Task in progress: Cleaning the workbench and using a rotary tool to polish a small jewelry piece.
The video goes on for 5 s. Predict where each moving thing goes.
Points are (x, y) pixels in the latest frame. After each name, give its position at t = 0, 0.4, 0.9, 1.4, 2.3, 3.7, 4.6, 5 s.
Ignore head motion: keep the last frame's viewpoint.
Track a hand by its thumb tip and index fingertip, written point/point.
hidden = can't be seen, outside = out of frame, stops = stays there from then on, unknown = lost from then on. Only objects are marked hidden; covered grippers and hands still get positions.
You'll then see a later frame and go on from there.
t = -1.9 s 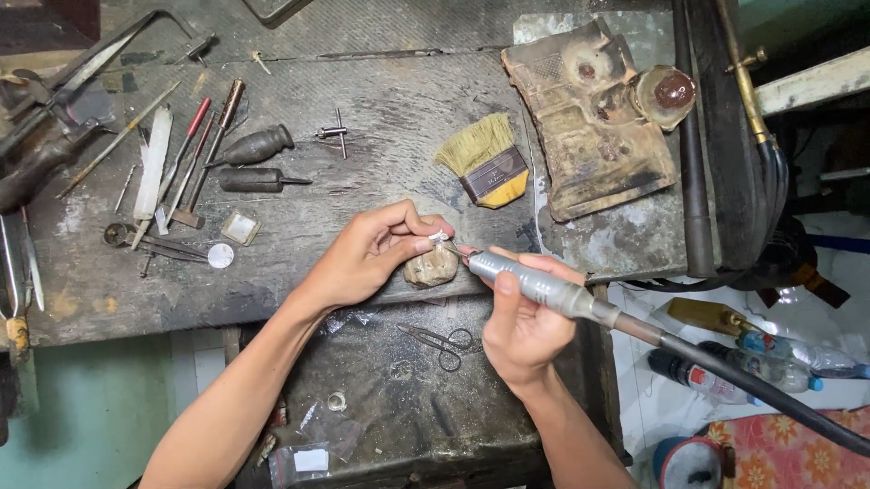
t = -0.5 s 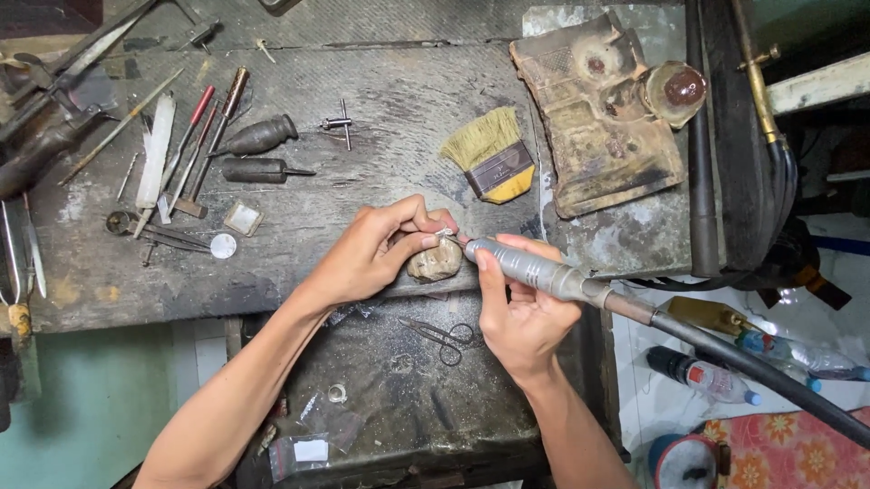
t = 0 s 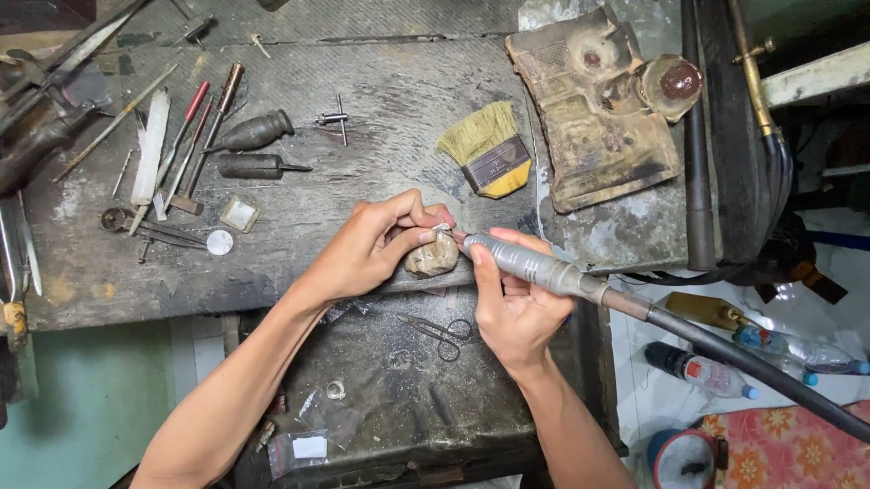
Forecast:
silver rotary tool handpiece: (526, 265) (559, 271) (571, 247) (535, 264) (524, 259) (527, 259) (547, 271) (551, 272)
small silver ring: (442, 228) (438, 226) (441, 226) (442, 228) (439, 225) (441, 226) (439, 226) (431, 213)
left hand: (434, 232)/(427, 236) (432, 232)/(429, 232) (435, 232)/(443, 215) (433, 231)/(419, 238) (434, 233)/(427, 236) (434, 232)/(427, 237) (430, 234)/(441, 205) (430, 227)/(441, 196)
right hand: (475, 250)/(496, 235) (517, 254)/(537, 235) (574, 251)/(601, 237) (516, 263)/(550, 255) (489, 253)/(519, 241) (491, 249)/(514, 237) (515, 259)/(545, 249) (525, 259)/(554, 252)

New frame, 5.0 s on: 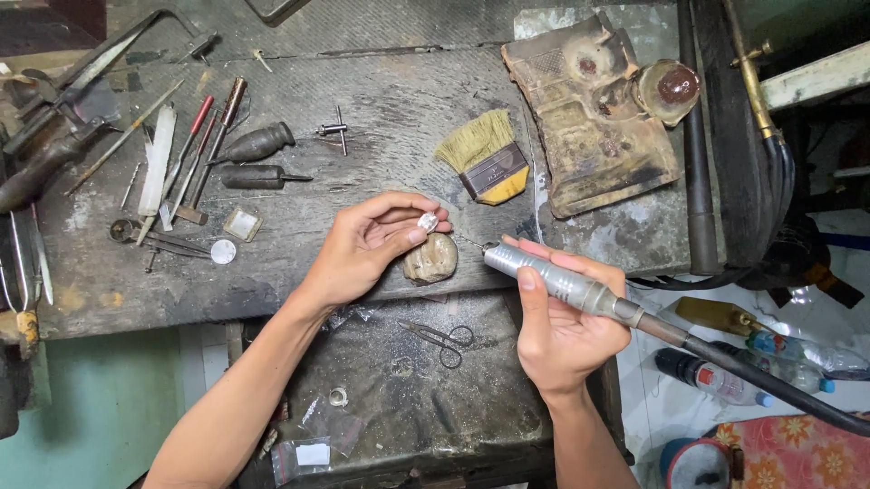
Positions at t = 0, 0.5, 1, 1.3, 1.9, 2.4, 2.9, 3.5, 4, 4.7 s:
silver rotary tool handpiece: (546, 278) (548, 276) (548, 275) (550, 273) (562, 240) (596, 125) (575, 126) stops
small silver ring: (428, 221) (426, 216) (424, 215) (425, 217) (422, 223) (419, 226) (406, 316) (393, 406) (392, 379) (378, 369)
yellow-handled paintbrush: (485, 159) (485, 159) (485, 159) (485, 159) (485, 159) (485, 159) (485, 159) (481, 233) (491, 287) (436, 320)
left hand: (427, 235)/(438, 205) (421, 223)/(431, 200) (417, 220)/(429, 202) (424, 231)/(433, 197) (420, 237)/(421, 186) (420, 245)/(414, 189) (371, 372)/(428, 349) (408, 425)/(418, 402) (392, 384)/(411, 372) (398, 391)/(403, 366)
right hand: (519, 266)/(549, 259) (523, 267)/(556, 260) (526, 263)/(556, 256) (528, 261)/(558, 254) (552, 238)/(572, 225) (620, 158)/(612, 142) (463, 187)/(500, 139) (539, 239)/(468, 250) (537, 297)/(473, 296) (490, 333)/(459, 303)

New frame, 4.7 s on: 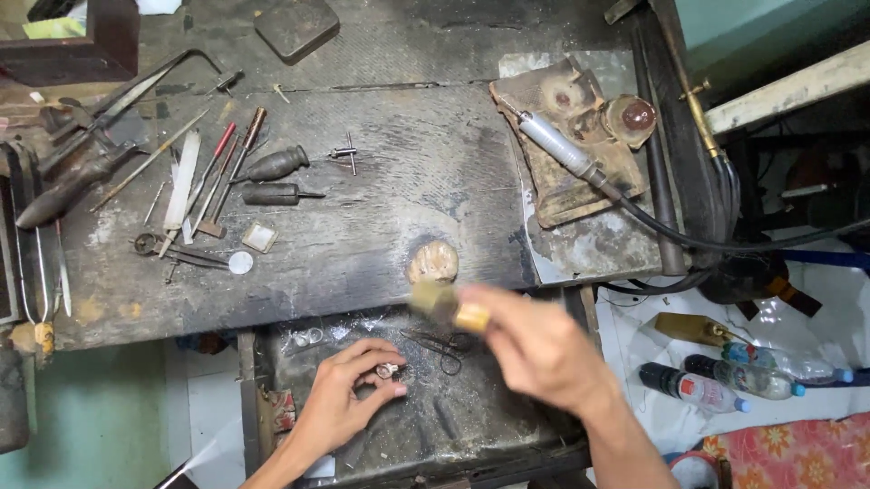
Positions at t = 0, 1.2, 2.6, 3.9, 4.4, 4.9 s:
small silver ring: (387, 369) (397, 376) (408, 377) stops
yellow-handled paintbrush: (449, 307) (337, 249) (417, 268) (419, 298) (381, 225) (366, 257)
right hand: (494, 322)/(467, 294) (403, 266)/(320, 240) (437, 266)/(415, 260) (465, 320)/(438, 289) (381, 252)/(352, 211) (391, 282)/(352, 266)

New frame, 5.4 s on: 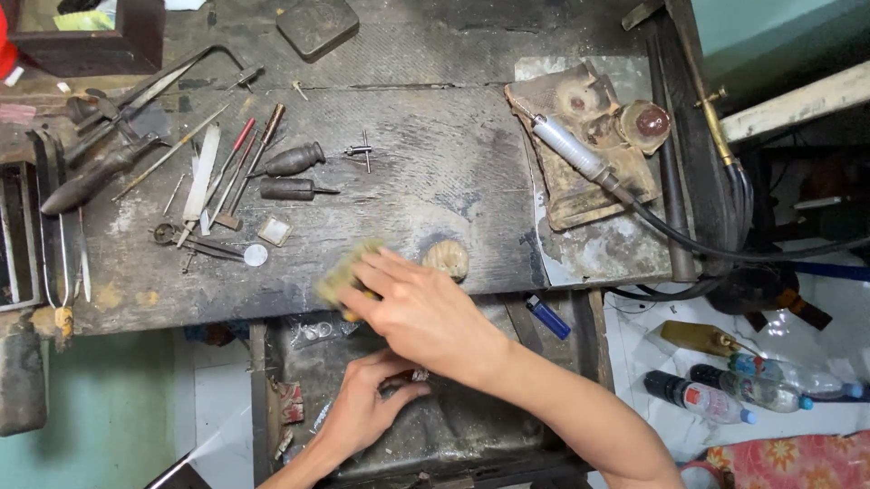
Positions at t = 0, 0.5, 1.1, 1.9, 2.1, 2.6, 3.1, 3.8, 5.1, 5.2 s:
silver rotary tool handpiece: (568, 147) (568, 147) (568, 147) (582, 202) (565, 247) (563, 247) (559, 246) (559, 246) (572, 260) (570, 263)
small silver ring: (420, 375) (424, 333) (431, 270) (448, 233) stops
yellow-handled paintbrush: (351, 280) (422, 350) (440, 135) stops
left hand: (430, 388)/(426, 373) (395, 347)/(412, 325) (435, 291)/(429, 255) (446, 249)/(443, 211) (445, 237)/(444, 214) (436, 233)/(445, 219) (441, 240)/(449, 214) (442, 240)/(451, 217) (440, 239)/(439, 208) (440, 239)/(441, 209)
right hand: (374, 300)/(330, 282) (435, 362)/(439, 334) (499, 175)/(516, 128) (581, 198)/(587, 182) (559, 234)/(567, 236) (554, 237)/(588, 237) (551, 240)/(583, 238) (550, 240)/(582, 238) (559, 256)/(587, 251) (559, 258)/(586, 252)

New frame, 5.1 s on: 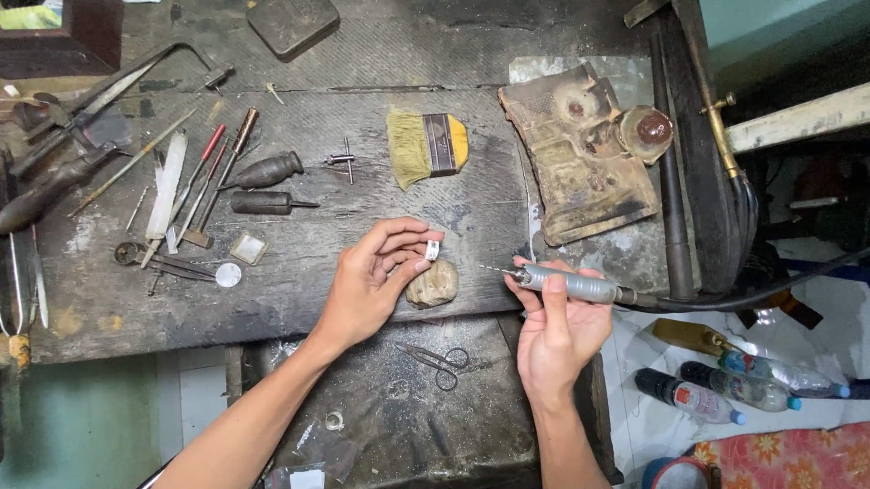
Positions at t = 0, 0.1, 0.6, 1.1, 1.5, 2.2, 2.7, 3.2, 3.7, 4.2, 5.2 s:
silver rotary tool handpiece: (568, 284) (566, 288) (554, 281) (552, 282) (543, 297) (524, 308) (524, 308) (518, 307) (523, 308) (522, 307) (520, 301)
left hand: (427, 262)/(426, 228) (427, 262)/(428, 230) (428, 262)/(428, 232) (428, 263)/(429, 232) (432, 262)/(441, 252) (433, 266)/(437, 264) stops
right hand: (555, 279)/(584, 272) (555, 281)/(583, 274) (550, 276)/(576, 271) (546, 277)/(574, 271) (533, 291)/(573, 288) (501, 299)/(556, 301) (500, 299)/(557, 301) (495, 295)/(553, 301) (497, 294)/(556, 300) (499, 293)/(556, 299) (483, 286)/(503, 276)

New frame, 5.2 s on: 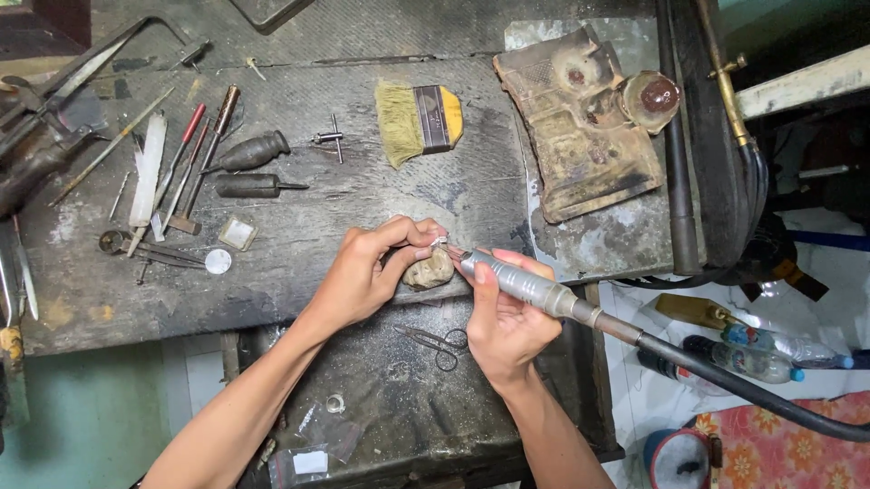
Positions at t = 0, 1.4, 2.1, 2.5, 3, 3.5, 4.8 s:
silver rotary tool handpiece: (517, 281) (516, 285) (565, 280) (538, 285) (523, 286) (522, 285) (550, 292)
left hand: (429, 251)/(427, 252) (430, 250)/(426, 255) (427, 248)/(435, 236) (429, 251)/(436, 247) (433, 246)/(428, 251) (429, 251)/(425, 257) (428, 249)/(432, 243)
right hand: (478, 267)/(499, 256) (465, 270)/(484, 255) (531, 274)/(591, 264) (518, 283)/(549, 276) (502, 280)/(534, 275) (491, 276)/(522, 267) (523, 280)/(556, 274)

